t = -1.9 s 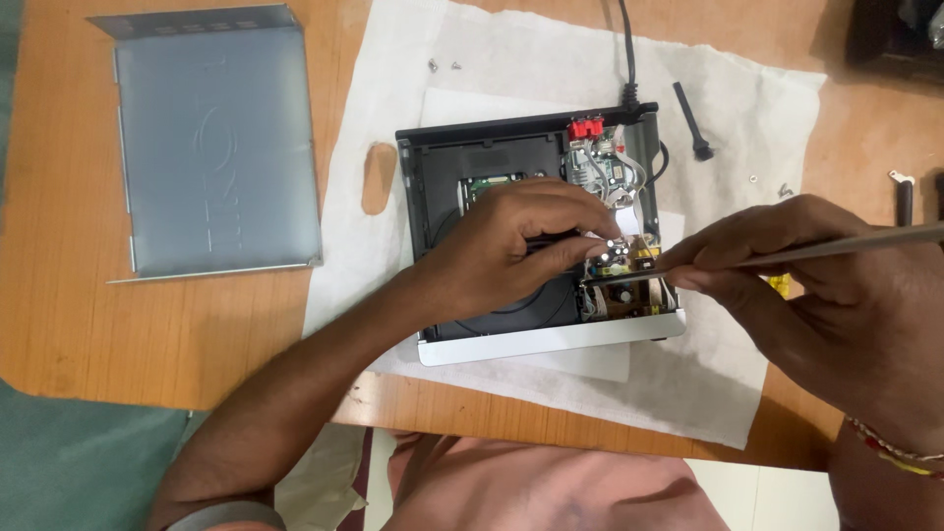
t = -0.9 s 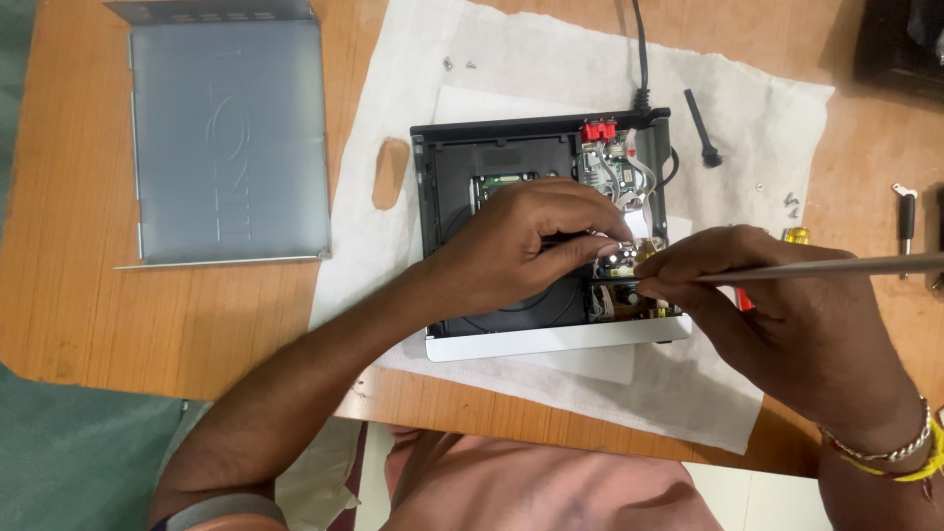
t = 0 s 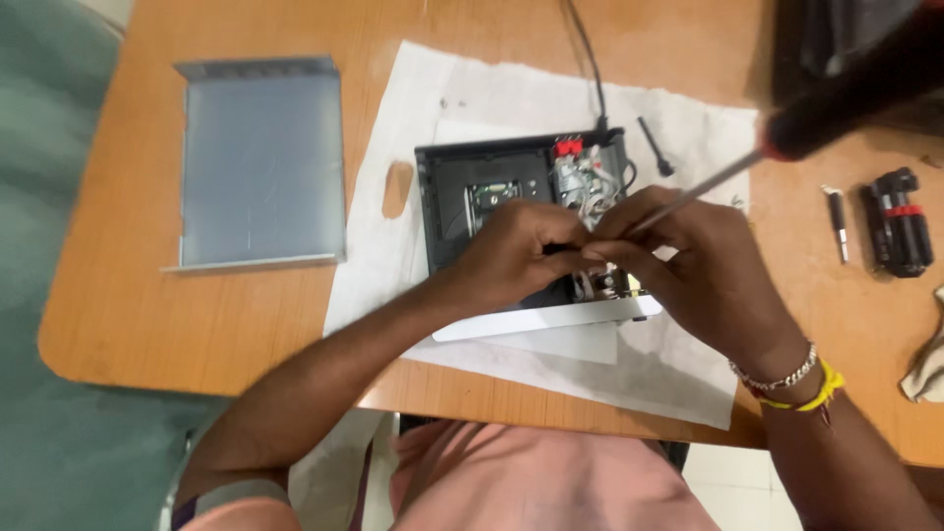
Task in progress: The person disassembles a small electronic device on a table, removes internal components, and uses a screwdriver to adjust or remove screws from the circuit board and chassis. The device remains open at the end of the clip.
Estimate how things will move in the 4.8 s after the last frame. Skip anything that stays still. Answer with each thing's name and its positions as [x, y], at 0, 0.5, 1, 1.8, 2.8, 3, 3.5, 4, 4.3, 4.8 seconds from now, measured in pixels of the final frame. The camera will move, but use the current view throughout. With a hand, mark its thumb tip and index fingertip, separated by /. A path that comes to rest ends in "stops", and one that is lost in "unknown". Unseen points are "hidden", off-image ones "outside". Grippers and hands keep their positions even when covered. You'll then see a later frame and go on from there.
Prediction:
long screwdriver with black and red handle: [782, 142] [707, 53] [680, 77] [717, 107] [741, 153] [755, 151] [766, 246] [736, 244] [744, 176] [719, 124]
left hand: [598, 270]/[590, 258] [571, 241]/[550, 241] [566, 241]/[560, 238] [576, 251]/[566, 243] [592, 270]/[589, 253] [597, 280]/[592, 261] [551, 311]/[534, 270] [549, 328]/[532, 281] [486, 159]/[483, 150] [456, 128]/[458, 128]
right hand: [602, 252]/[608, 233] [566, 230]/[581, 228] [569, 232]/[572, 224] [584, 231]/[592, 226] [597, 244]/[614, 245] [604, 251]/[607, 243] [794, 230]/[782, 253] [801, 242]/[773, 248] [743, 166]/[745, 162] [711, 114]/[716, 109]

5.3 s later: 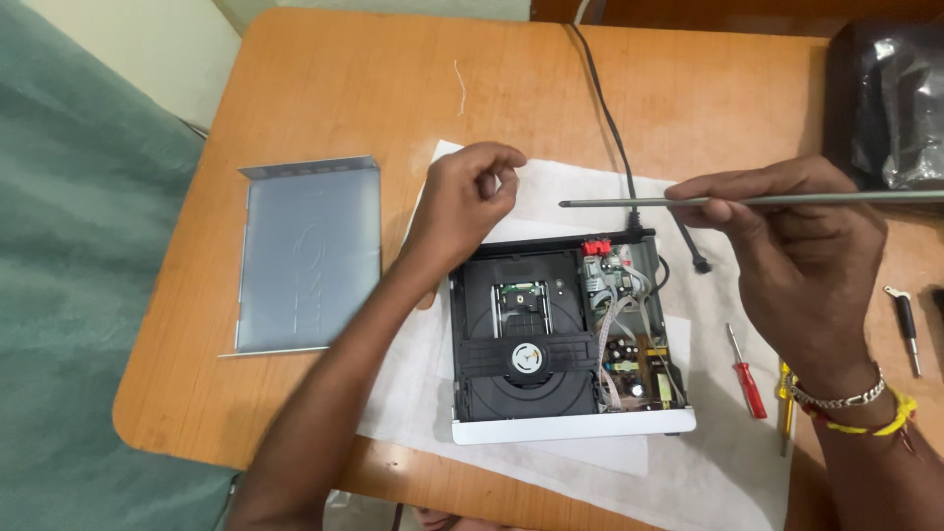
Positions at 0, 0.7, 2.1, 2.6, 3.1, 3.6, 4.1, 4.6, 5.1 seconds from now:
long screwdriver with black and red handle: [767, 199] [748, 208] [770, 194] [779, 187] [779, 194] [799, 158] [798, 139] [775, 137] [762, 137]
small metal screw: hidden [530, 224] [561, 248] [576, 269] [578, 266] [591, 265] [578, 268] stops
left hand: [509, 190]/[513, 180] [520, 221]/[531, 215] [549, 256]/[558, 247] [566, 276]/[576, 269] [572, 281]/[582, 254] [560, 268]/[579, 246] [565, 269]/[587, 250] stops
right hand: [717, 193]/[729, 190] [693, 209]/[693, 212] [708, 197]/[721, 187] [681, 223]/[689, 207] [679, 231]/[686, 214] [664, 226]/[679, 211] [644, 233]/[658, 220] [638, 236]/[647, 223] [626, 243]/[633, 229]

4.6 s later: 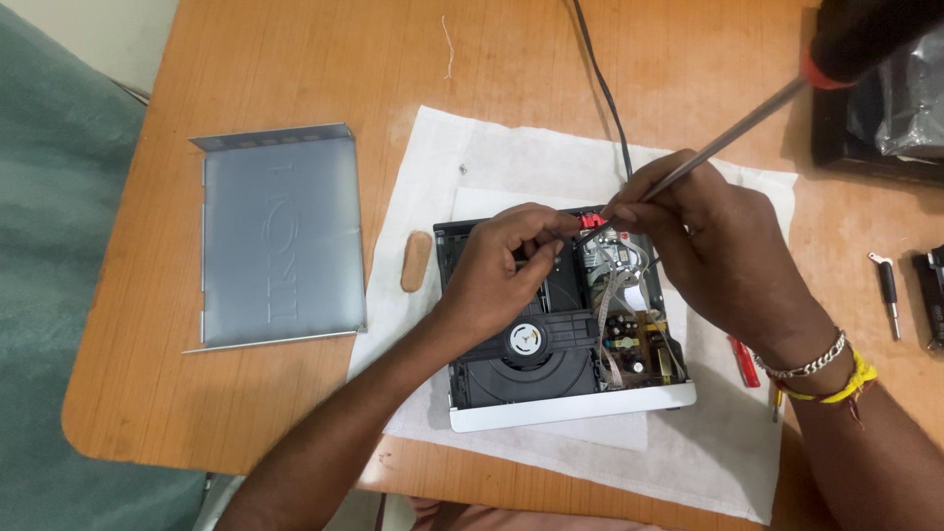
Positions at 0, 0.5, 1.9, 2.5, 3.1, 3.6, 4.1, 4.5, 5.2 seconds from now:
long screwdriver with black and red handle: [774, 102] [759, 103] [699, 75] [718, 96] [704, 88] [692, 78] [790, 56] [746, 75] [721, 95]
left hand: [556, 246]/[578, 227] [557, 248]/[577, 230] [580, 238]/[573, 227] [588, 232]/[580, 226] [584, 232]/[576, 225] [581, 226]/[587, 214] [474, 152]/[491, 139] [457, 162]/[463, 158] [462, 166]/[461, 170]
right hand: [630, 208]/[639, 195] [616, 216]/[623, 202] [583, 213]/[601, 204] [599, 230]/[595, 194] [602, 202]/[607, 200] [592, 202]/[615, 202] [619, 191]/[620, 188] [654, 122]/[649, 123] [629, 146]/[627, 149]

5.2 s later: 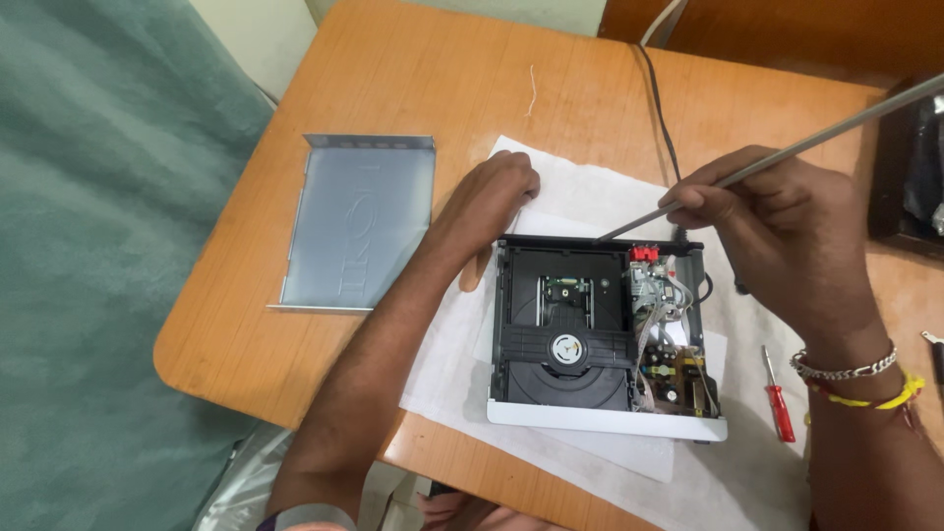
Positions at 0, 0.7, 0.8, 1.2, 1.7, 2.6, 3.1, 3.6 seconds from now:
long screwdriver with black and red handle: [782, 155] [781, 129] [773, 127] [762, 139] [755, 142] [750, 150] [710, 159] [695, 157]
small metal screw: hidden [533, 198] [538, 201] [552, 209] [554, 213] [556, 212] [551, 234] [517, 259]
left hand: [524, 195]/[522, 198] [532, 198]/[539, 200] [535, 201]/[542, 204] [546, 208]/[555, 215] [547, 211]/[558, 217] [548, 216]/[557, 214] [550, 238]/[551, 243] [549, 227]/[554, 239]
right hand: [688, 191]/[686, 193] [671, 149]/[663, 156] [662, 154]/[655, 159] [663, 166]/[661, 170] [662, 167]/[658, 173] [658, 169]/[659, 176] [648, 177]/[650, 184] [614, 201]/[617, 207]

